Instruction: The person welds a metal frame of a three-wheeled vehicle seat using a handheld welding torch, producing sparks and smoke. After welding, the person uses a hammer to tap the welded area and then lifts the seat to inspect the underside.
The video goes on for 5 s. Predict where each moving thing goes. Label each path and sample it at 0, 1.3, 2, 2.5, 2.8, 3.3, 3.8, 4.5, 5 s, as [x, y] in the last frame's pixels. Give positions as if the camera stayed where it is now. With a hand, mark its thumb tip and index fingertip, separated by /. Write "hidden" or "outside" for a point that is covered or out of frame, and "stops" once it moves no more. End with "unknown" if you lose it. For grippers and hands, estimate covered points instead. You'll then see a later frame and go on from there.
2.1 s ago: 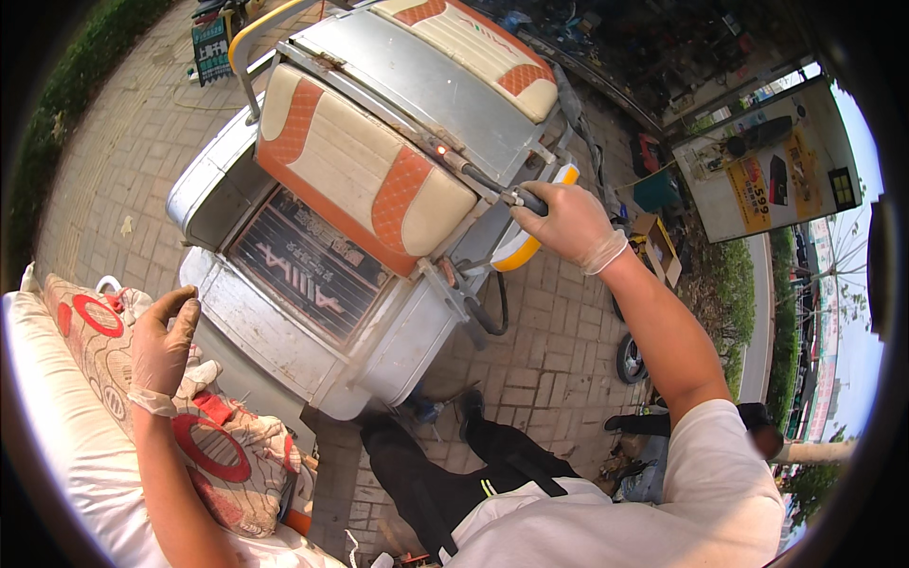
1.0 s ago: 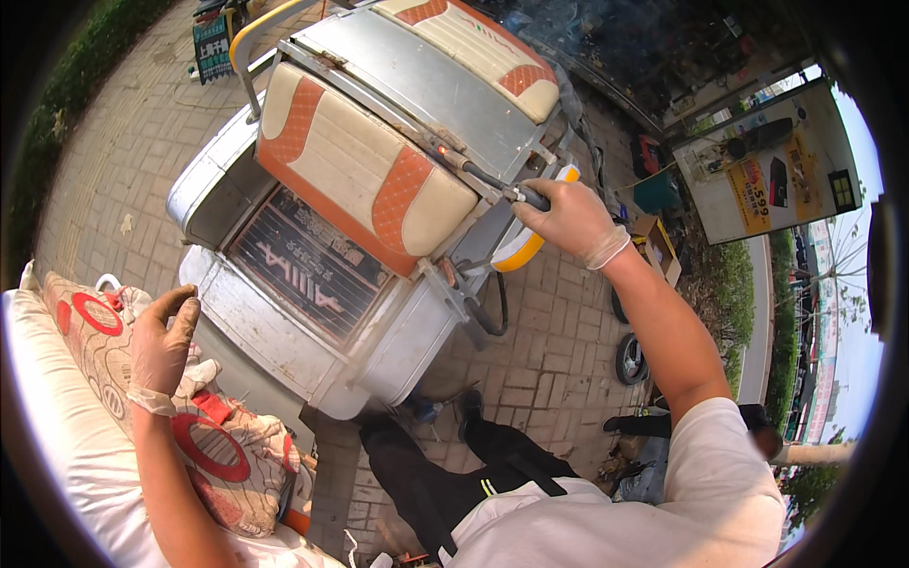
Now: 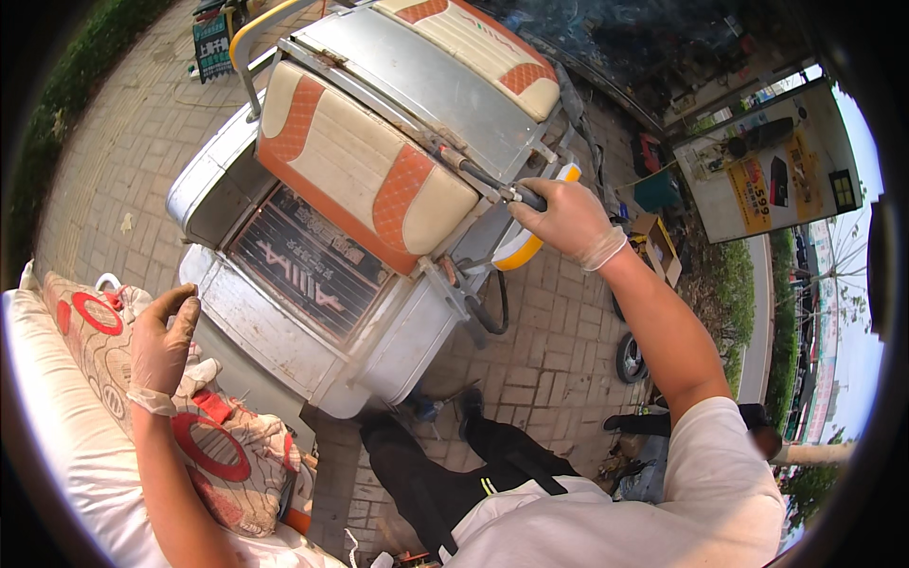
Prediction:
black handheld welding torch: [496, 183] [503, 186] [512, 186] [500, 185] [499, 185] [510, 189] [501, 187] [569, 195] [515, 209]
right hand: [517, 206]/[523, 193] [521, 207]/[529, 197] [527, 208]/[534, 191] [520, 207]/[526, 197] [519, 206]/[525, 196] [528, 211]/[533, 197] [521, 209]/[526, 199] [588, 239]/[596, 202] [538, 233]/[541, 207]

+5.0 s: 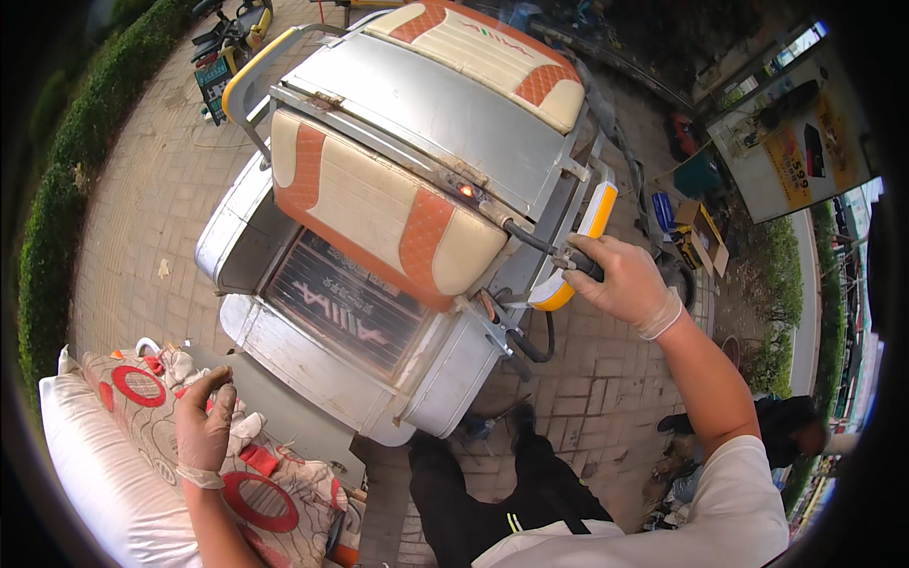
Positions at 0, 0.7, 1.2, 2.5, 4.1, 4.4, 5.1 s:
black handheld welding torch: [547, 248] [531, 229] [534, 231] [534, 231] [544, 230] [539, 235] [533, 231]
right hand: [573, 275]/[575, 243] [558, 253]/[560, 237] [560, 257]/[563, 236] [557, 260]/[562, 237] [566, 254]/[570, 236] [563, 259]/[568, 238] [556, 256]/[561, 230]

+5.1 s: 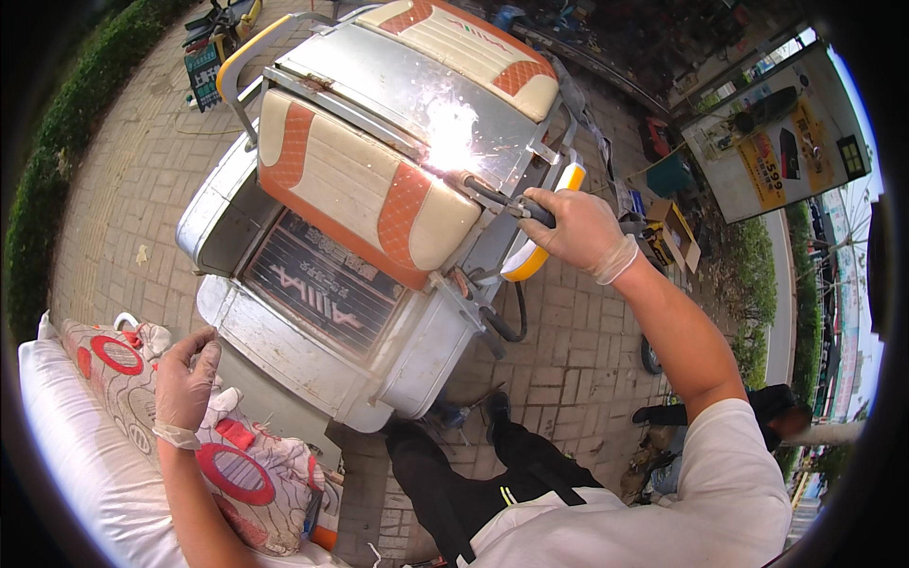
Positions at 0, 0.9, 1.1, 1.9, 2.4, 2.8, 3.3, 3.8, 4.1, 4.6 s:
right hand: [528, 225]/[532, 203] [532, 225]/[537, 209] [532, 226]/[538, 211] [538, 230]/[541, 210] stops

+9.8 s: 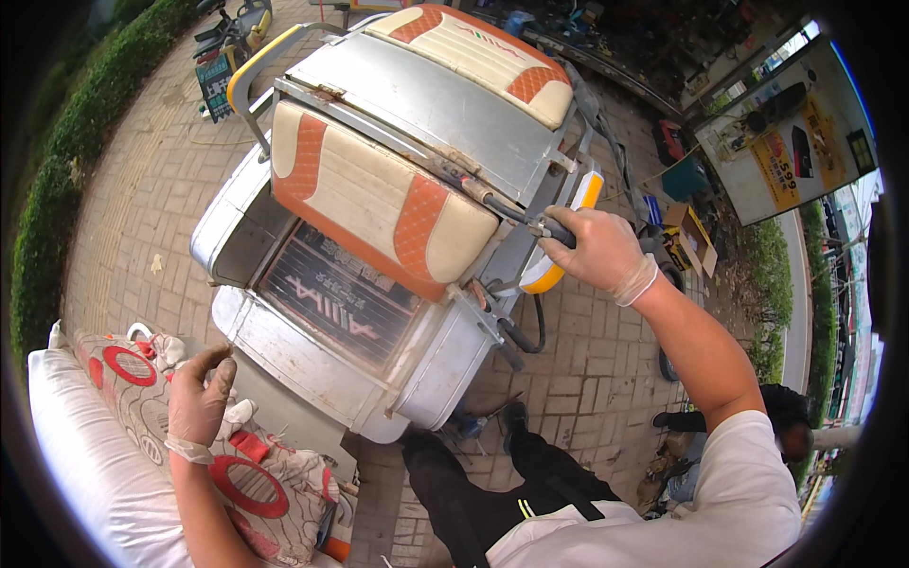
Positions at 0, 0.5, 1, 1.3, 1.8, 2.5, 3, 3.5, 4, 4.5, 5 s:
black handheld welding torch: [523, 219] [540, 224] [528, 220] [527, 220] [543, 223] [531, 221] [528, 217] [538, 223] [530, 219] [532, 219] [540, 225]

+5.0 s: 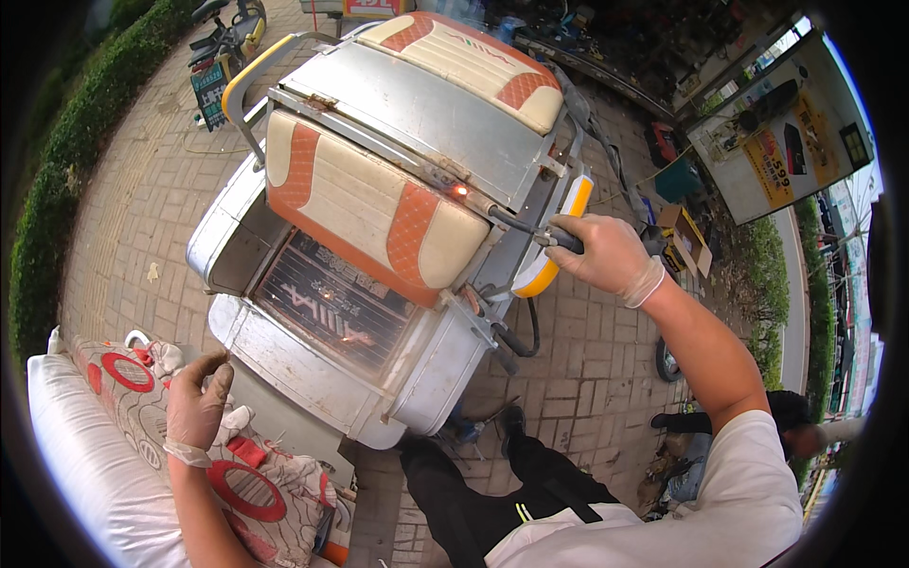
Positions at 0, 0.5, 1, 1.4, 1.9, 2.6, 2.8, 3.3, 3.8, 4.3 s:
black handheld welding torch: [530, 229] [522, 224] [526, 223] [532, 225] [526, 222] [553, 231] [562, 228] [588, 220] [585, 167] [583, 146]
right hand: [553, 250]/[556, 227] [547, 248]/[550, 223] [550, 246]/[554, 221] [557, 249]/[559, 224] [550, 246]/[551, 220] [580, 258]/[579, 225] [590, 257]/[588, 221] [619, 245]/[613, 212] [615, 182]/[599, 164] [632, 162]/[603, 148]

